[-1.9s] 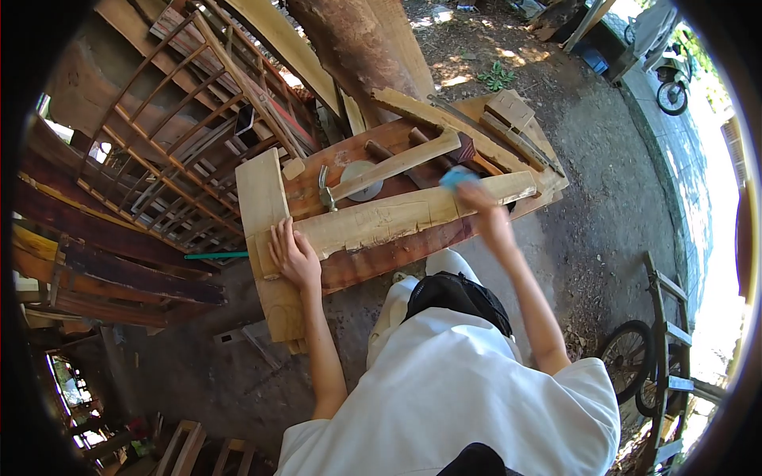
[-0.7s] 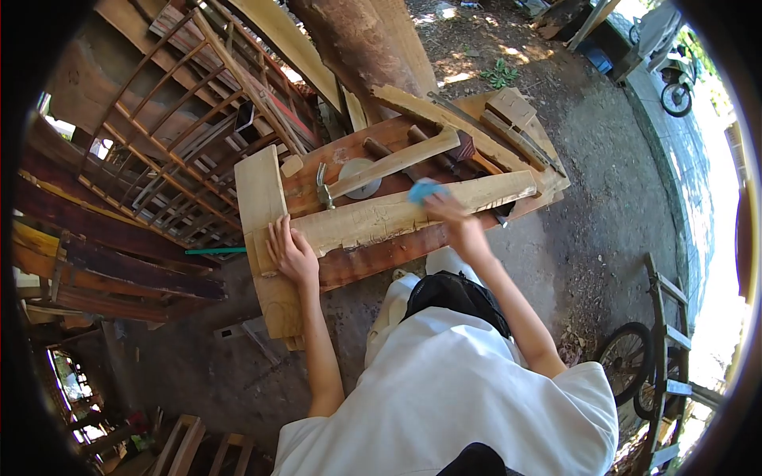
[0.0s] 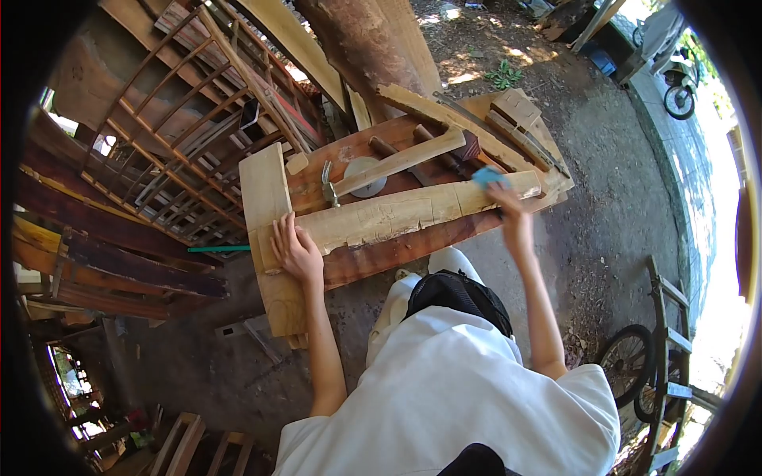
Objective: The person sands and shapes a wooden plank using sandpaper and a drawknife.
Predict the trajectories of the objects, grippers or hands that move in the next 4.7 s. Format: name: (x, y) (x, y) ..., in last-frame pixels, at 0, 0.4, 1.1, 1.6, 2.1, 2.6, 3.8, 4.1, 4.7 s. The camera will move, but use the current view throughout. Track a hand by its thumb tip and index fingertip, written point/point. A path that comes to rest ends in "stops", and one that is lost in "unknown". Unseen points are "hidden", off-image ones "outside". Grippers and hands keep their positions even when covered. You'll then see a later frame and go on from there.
long tapered wooden plank: (411, 211) (408, 211) (409, 210) (408, 210) (409, 211) (409, 211) (396, 215) (388, 211) (400, 218)
blue sandpaper: (489, 178) (432, 203) (385, 224) (507, 173) (477, 173) (393, 207) (416, 205) (486, 168) (521, 169)
left hand: (297, 228)/(291, 213) (297, 228)/(291, 213) (297, 228)/(292, 213) (297, 227)/(291, 213) (296, 228)/(291, 213) (297, 228)/(292, 213) (335, 250)/(320, 210) (328, 239)/(314, 210) (331, 242)/(317, 226)
right hand: (499, 213)/(486, 192) (457, 230)/(436, 216) (414, 249)/(391, 238) (513, 205)/(501, 180) (497, 207)/(480, 186) (414, 241)/(396, 222) (441, 232)/(420, 216) (489, 205)/(480, 179) (523, 198)/(519, 175)

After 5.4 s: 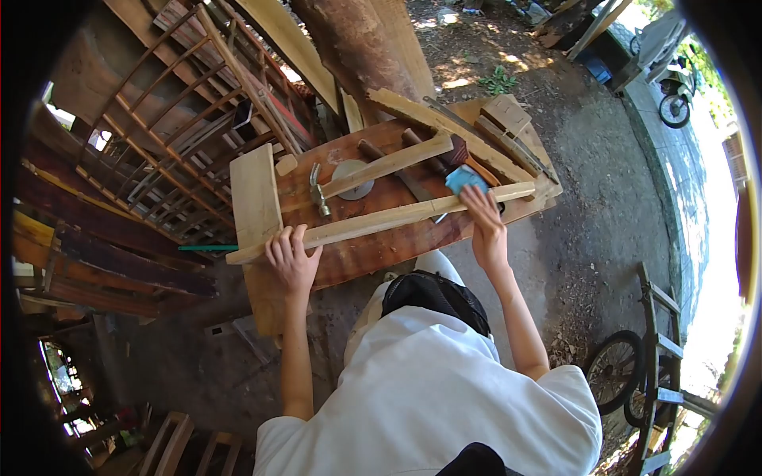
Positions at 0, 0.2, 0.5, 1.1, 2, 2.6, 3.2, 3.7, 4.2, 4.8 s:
long tapered wooden plank: (386, 220) (377, 220) (360, 226) (360, 221) (353, 222) (359, 225) (364, 227) (363, 231) (362, 232) (363, 224)
blue sandpaper: (466, 181) (516, 168) (381, 199) (327, 220) (326, 213) (306, 228) (251, 255) (267, 251) (345, 230) (320, 230)
left hand: (316, 241)/(302, 225) (317, 243)/(302, 224) (317, 244)/(298, 218) (342, 233)/(331, 205) (373, 223)/(362, 201) (350, 227)/(344, 212) (280, 240)/(272, 226) (303, 242)/(295, 228) (387, 241)/(384, 220) (368, 234)/(361, 212)
right hand: (476, 217)/(463, 197) (521, 198)/(513, 176) (408, 232)/(384, 212) (399, 214)/(396, 183) (405, 219)/(415, 198) (407, 223)/(417, 204) (407, 225)/(417, 207) (410, 226)/(419, 209) (411, 229)/(419, 213) (406, 223)/(418, 203)

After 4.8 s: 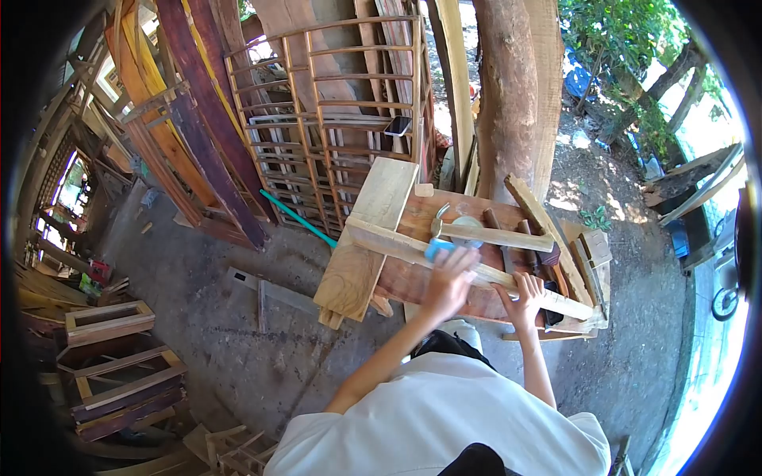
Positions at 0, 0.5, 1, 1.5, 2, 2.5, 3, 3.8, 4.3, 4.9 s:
long tapered wooden plank: (467, 268) (460, 270) (464, 268) (468, 277) (468, 277) (467, 277) (473, 278) (478, 280) (493, 261) (486, 264)
blue sandpaper: (441, 251) (342, 226) (360, 254) (436, 267) (373, 262) (349, 263) (371, 252) (473, 270) (463, 232) (466, 239)
left hand: (473, 275)/(478, 256) (373, 228)/(373, 215) (387, 255)/(386, 242) (463, 286)/(468, 264) (406, 267)/(403, 248) (379, 263)/(373, 244) (398, 252)/(393, 235) (488, 295)/(497, 276) (466, 253)/(462, 229) (462, 237)/(451, 239)
right hand: (497, 285)/(515, 275) (498, 288)/(514, 277) (513, 283)/(512, 278) (509, 292)/(506, 262) (507, 291)/(507, 262) (508, 292)/(507, 262) (531, 302)/(547, 275) (534, 294)/(535, 271) (539, 272)/(553, 267) (535, 280)/(546, 270)

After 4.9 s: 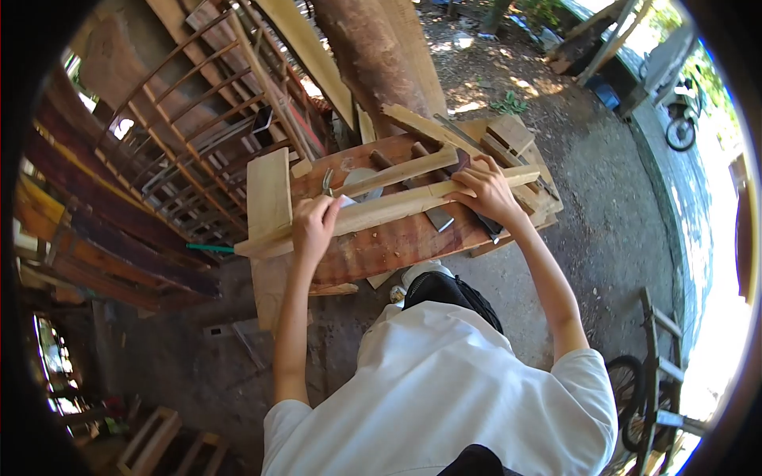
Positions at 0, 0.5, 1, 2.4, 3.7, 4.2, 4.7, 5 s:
long tapered wooden plank: (393, 208) (397, 233) (391, 236) (401, 234) (392, 234) (392, 234) (383, 239) (390, 238)
blue sandpaper: (345, 201) (350, 244) (252, 239) (269, 239) stops
orange-handled paintbrush: (464, 163) (464, 163) (470, 166) (471, 205) (561, 184) (362, 256) (251, 293) (413, 215)
left hand: (342, 200)/(334, 207) (365, 252)/(360, 253) (243, 244)/(243, 243) (282, 264)/(268, 256) (351, 239)/(337, 224) (382, 260)/(369, 248) (257, 284)/(252, 276) (426, 212)/(424, 198)
right hand: (448, 202)/(456, 185) (457, 224)/(459, 210) (474, 176)/(483, 169) (494, 199)/(491, 200) (563, 174)/(562, 172) (357, 275)/(350, 259) (461, 197)/(461, 187) (461, 206)/(466, 189)

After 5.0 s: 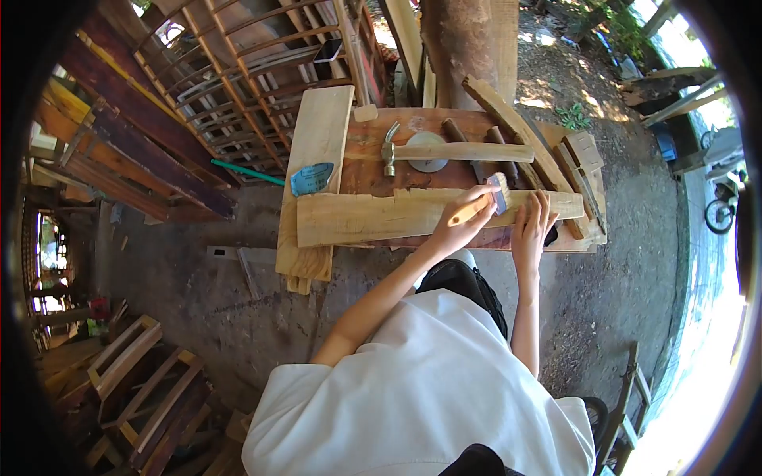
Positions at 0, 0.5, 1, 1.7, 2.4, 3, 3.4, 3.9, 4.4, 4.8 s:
long tapered wooden plank: (438, 213) (436, 213) (438, 213) (442, 213) (484, 209) (469, 210) (463, 209) (464, 210) (464, 203) (467, 193)
orange-handled paintbrush: (481, 203) (279, 230) (417, 210) (273, 241) (552, 215) (541, 194) (543, 198) (620, 241) (549, 199) (552, 201)
left hand: (495, 206)/(497, 190) (288, 221)/(284, 211) (431, 209)/(432, 192) (282, 236)/(280, 227) (531, 236)/(537, 211) (411, 216)/(397, 196) (410, 221)/(394, 197) (402, 239)/(392, 181) (396, 221)/(397, 180) (386, 208)/(392, 193)
right hand: (523, 208)/(533, 194) (524, 210)/(531, 195) (524, 211)/(532, 194) (523, 210)/(530, 194) (552, 215)/(549, 211) (545, 198)/(542, 190) (545, 196)/(540, 196) (632, 214)/(621, 228) (541, 213)/(543, 186) (555, 189)/(558, 185)

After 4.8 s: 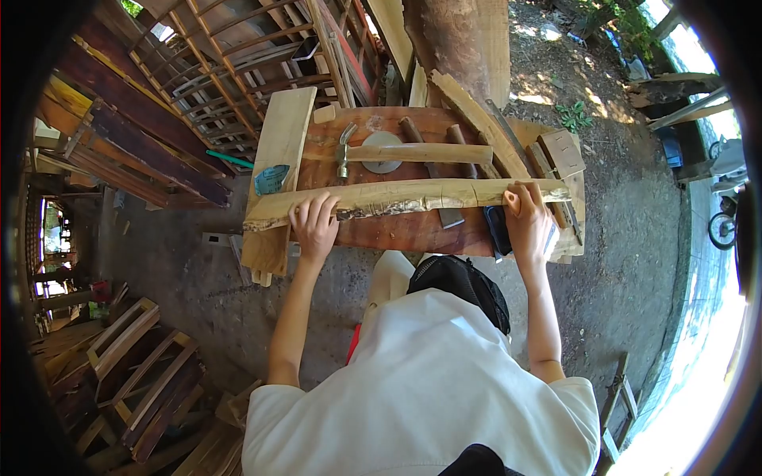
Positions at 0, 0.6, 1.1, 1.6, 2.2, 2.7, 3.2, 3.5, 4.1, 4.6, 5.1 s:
orange-handled paintbrush: (503, 209) (499, 215) (519, 214) (501, 206) (603, 228) (401, 231) (245, 254) (422, 215) (246, 246) (329, 212) (332, 208)
left hand: (332, 210)/(334, 196) (342, 233)/(347, 212) (345, 236)/(349, 211) (344, 235)/(347, 211) (352, 234)/(360, 211) (417, 231)/(412, 214) (255, 238)/(250, 229) (431, 216)/(425, 193) (255, 232)/(247, 221) (346, 204)/(340, 189) (323, 204)/(316, 189)
right hand: (509, 195)/(513, 191) (480, 197)/(476, 187) (525, 205)/(517, 203) (510, 206)/(505, 196) (598, 222)/(595, 221) (406, 245)/(408, 222) (487, 194)/(489, 183) (490, 192)/(489, 184) unknown

